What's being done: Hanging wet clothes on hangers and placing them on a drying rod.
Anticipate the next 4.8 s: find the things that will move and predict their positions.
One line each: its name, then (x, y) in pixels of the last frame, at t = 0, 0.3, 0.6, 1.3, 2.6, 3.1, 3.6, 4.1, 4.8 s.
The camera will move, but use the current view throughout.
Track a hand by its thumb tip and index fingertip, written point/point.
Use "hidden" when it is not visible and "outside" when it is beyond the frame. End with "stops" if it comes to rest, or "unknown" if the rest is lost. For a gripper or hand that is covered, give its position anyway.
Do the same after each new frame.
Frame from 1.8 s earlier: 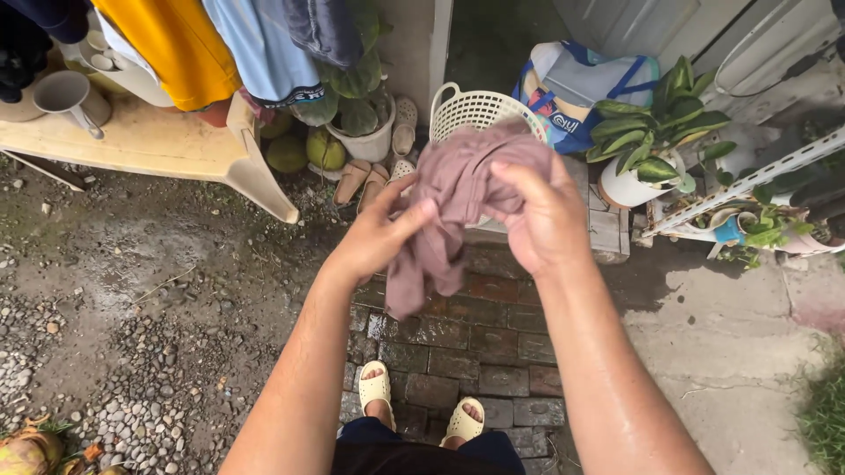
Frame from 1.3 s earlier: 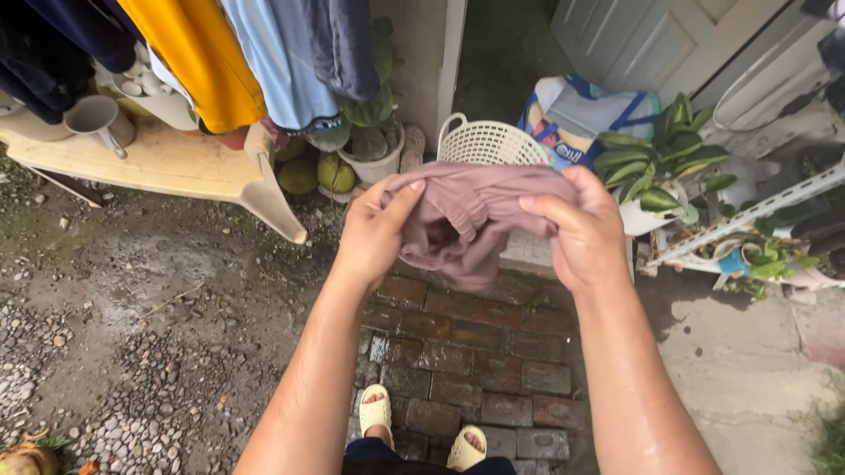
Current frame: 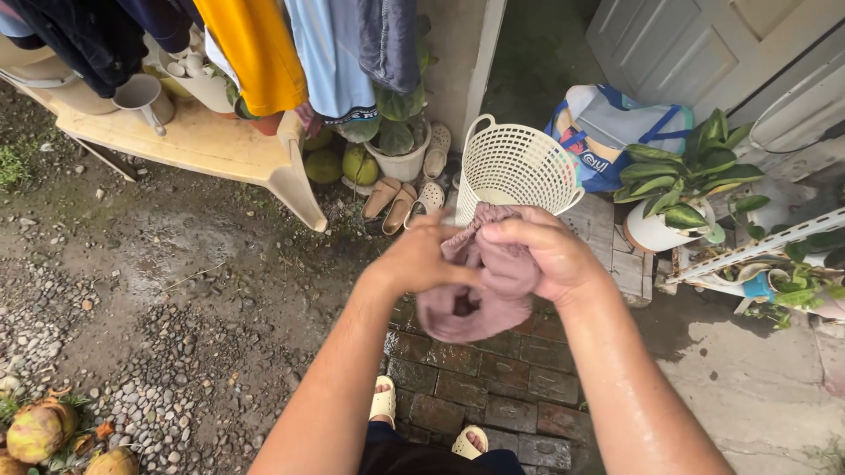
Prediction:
mauve pink shorts: (478, 284) (481, 298) (481, 279) (460, 225) (469, 229) (453, 257) (468, 261) (466, 232) (425, 244)
left hand: (476, 295)/(456, 214) (473, 240)/(474, 236) (470, 266)/(457, 254) (442, 134)/(478, 141) (479, 173)/(501, 185) (435, 228)/(408, 268) (429, 259)/(408, 211) (353, 170)/(389, 187) (396, 173)/(401, 178)
right hand: (492, 228)/(472, 223) (490, 297)/(512, 256) (528, 259)/(512, 237) (452, 286)/(443, 255) (437, 288)/(435, 264) (457, 216)/(460, 208) (562, 177)/(568, 182) (590, 223)/(594, 223) (479, 245)/(497, 198)

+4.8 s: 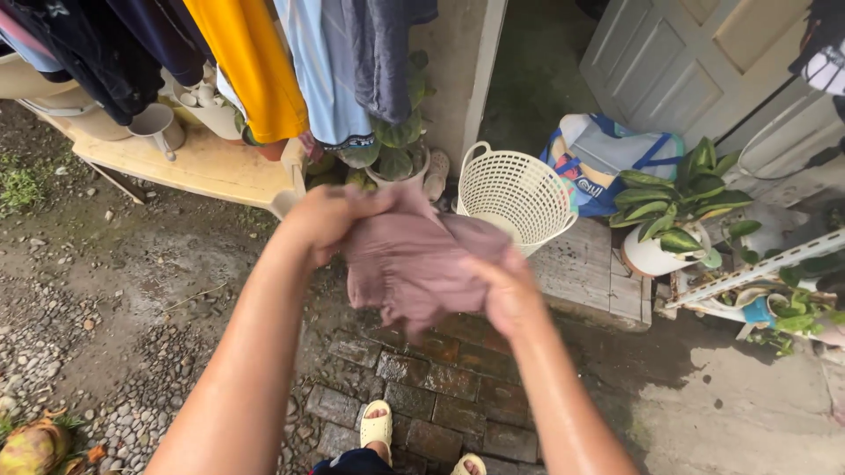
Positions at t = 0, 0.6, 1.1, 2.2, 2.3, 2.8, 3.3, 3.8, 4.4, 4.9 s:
mauve pink shorts: (416, 261) (412, 274) (448, 279) (428, 241) (432, 240) (437, 218) (442, 219) (436, 209) (427, 236) (436, 197)
white plastic hanger: hidden hidden hidden hidden hidden hidden (483, 272) (538, 205) (614, 162) (686, 49)
bunch of white hangers: hidden hidden hidden (468, 221) (468, 221) (466, 271) (473, 229) (473, 229) hidden hidden
left hand: (387, 195)/(392, 200) (416, 216)/(425, 227) (371, 301)/(373, 290) (409, 205)/(416, 207) (409, 207)/(412, 208) (414, 203)/(418, 206) (424, 212)/(423, 203) (424, 194)/(433, 183) (476, 151)/(488, 132) (498, 80)/(507, 71)
right hand: (467, 261)/(484, 217) (426, 263)/(447, 248) (534, 201)/(555, 180) (469, 251)/(464, 259) (483, 250)/(475, 254) (467, 321)/(477, 322) (500, 277)/(504, 290) (529, 248)/(529, 246) (472, 188)/(478, 172) (459, 154)/(471, 134)

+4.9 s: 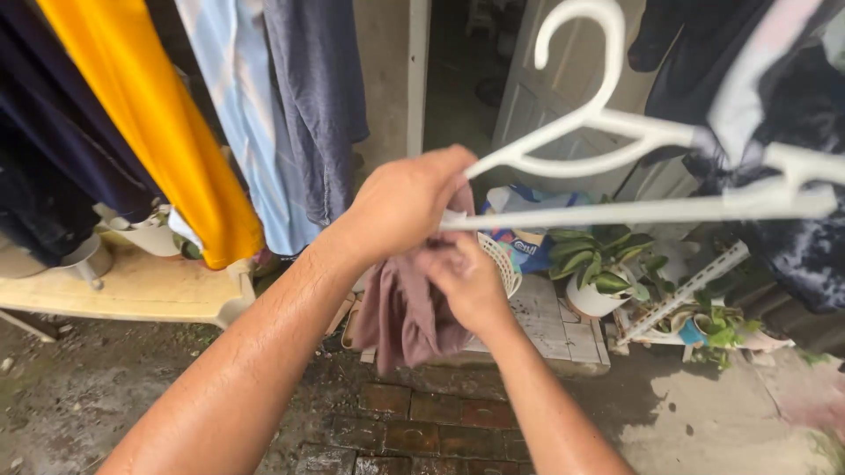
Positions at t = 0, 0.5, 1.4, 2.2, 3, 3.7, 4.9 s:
mauve pink shorts: (412, 301) (451, 290) (465, 299) (504, 284) (525, 315) (439, 291) (502, 239)
white plastic hanger: (621, 148) (541, 88) (517, 194) (549, 161) (629, 131) (467, 108) outside
left hand: (460, 185)/(466, 176) (405, 143)/(386, 146) (421, 229)/(400, 226) (413, 216)/(396, 194) (431, 113)/(405, 133) (303, 126)/(289, 171) (360, 72)/(359, 74)
right hand: (425, 252)/(431, 230) (534, 282)/(552, 273) (560, 226)/(565, 208) (609, 205)/(645, 208) (752, 199)/(754, 174) (587, 181)/(598, 162) (710, 56)/(789, 108)

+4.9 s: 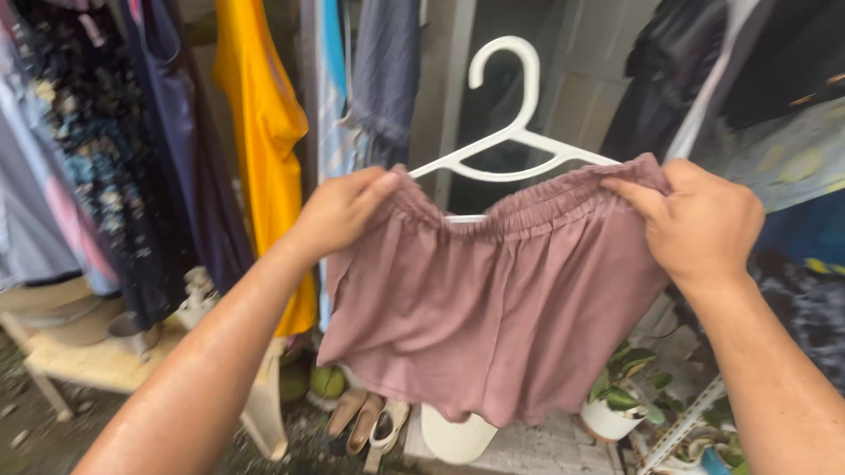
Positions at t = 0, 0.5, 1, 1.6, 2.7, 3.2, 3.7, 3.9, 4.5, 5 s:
mauve pink shorts: (488, 297) (583, 226) (608, 143) (595, 73) (622, 43) (622, 43) hidden hidden hidden hidden
white plastic hanger: (508, 142) outside outside outside outside hidden hidden hidden hidden hidden
left hand: (396, 186)/(394, 189) (456, 121)/(423, 72) outside outside (548, 66)/(534, 50) (448, 274)/(444, 246) (392, 429)/(379, 388) (381, 471)/(364, 426) outside/(358, 438) outside/(357, 441)
right hand: (610, 181)/(668, 212) (723, 86)/(814, 129) outside outside (634, 30)/outside (562, 267)/(604, 234) (499, 443)/(529, 391) outside/(524, 437) outside/(521, 454) outside/(521, 453)

